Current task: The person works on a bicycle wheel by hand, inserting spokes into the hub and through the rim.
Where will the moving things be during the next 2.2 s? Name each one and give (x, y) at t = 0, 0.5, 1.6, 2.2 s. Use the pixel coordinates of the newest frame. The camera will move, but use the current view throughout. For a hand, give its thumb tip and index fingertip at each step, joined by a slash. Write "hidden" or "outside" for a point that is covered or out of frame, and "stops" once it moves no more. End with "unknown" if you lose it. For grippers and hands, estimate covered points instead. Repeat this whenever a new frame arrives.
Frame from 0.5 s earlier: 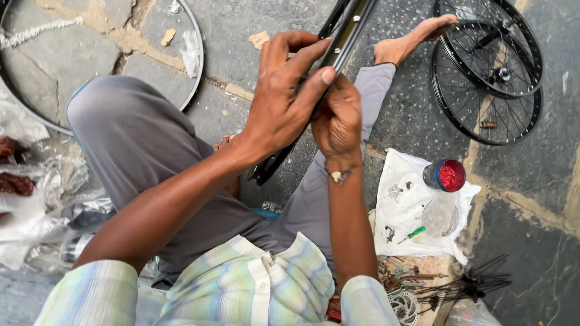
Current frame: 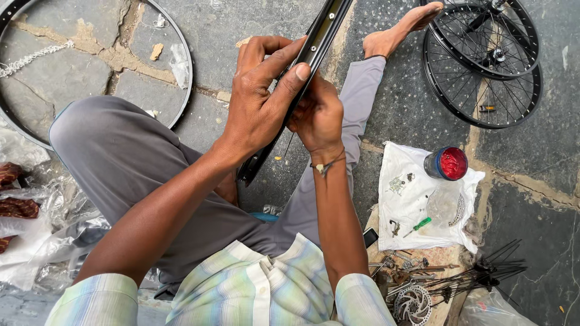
black bicycle wheel, partly laced: (301, 71) (296, 75) (290, 89) (290, 90)
left hand: (305, 74)/(304, 42) (302, 73)/(303, 42) (301, 62)/(303, 49) (319, 105)/(303, 73)
right hand: (317, 70)/(294, 78) (307, 95)/(297, 70) (310, 82)/(299, 84) (304, 75)/(313, 61)

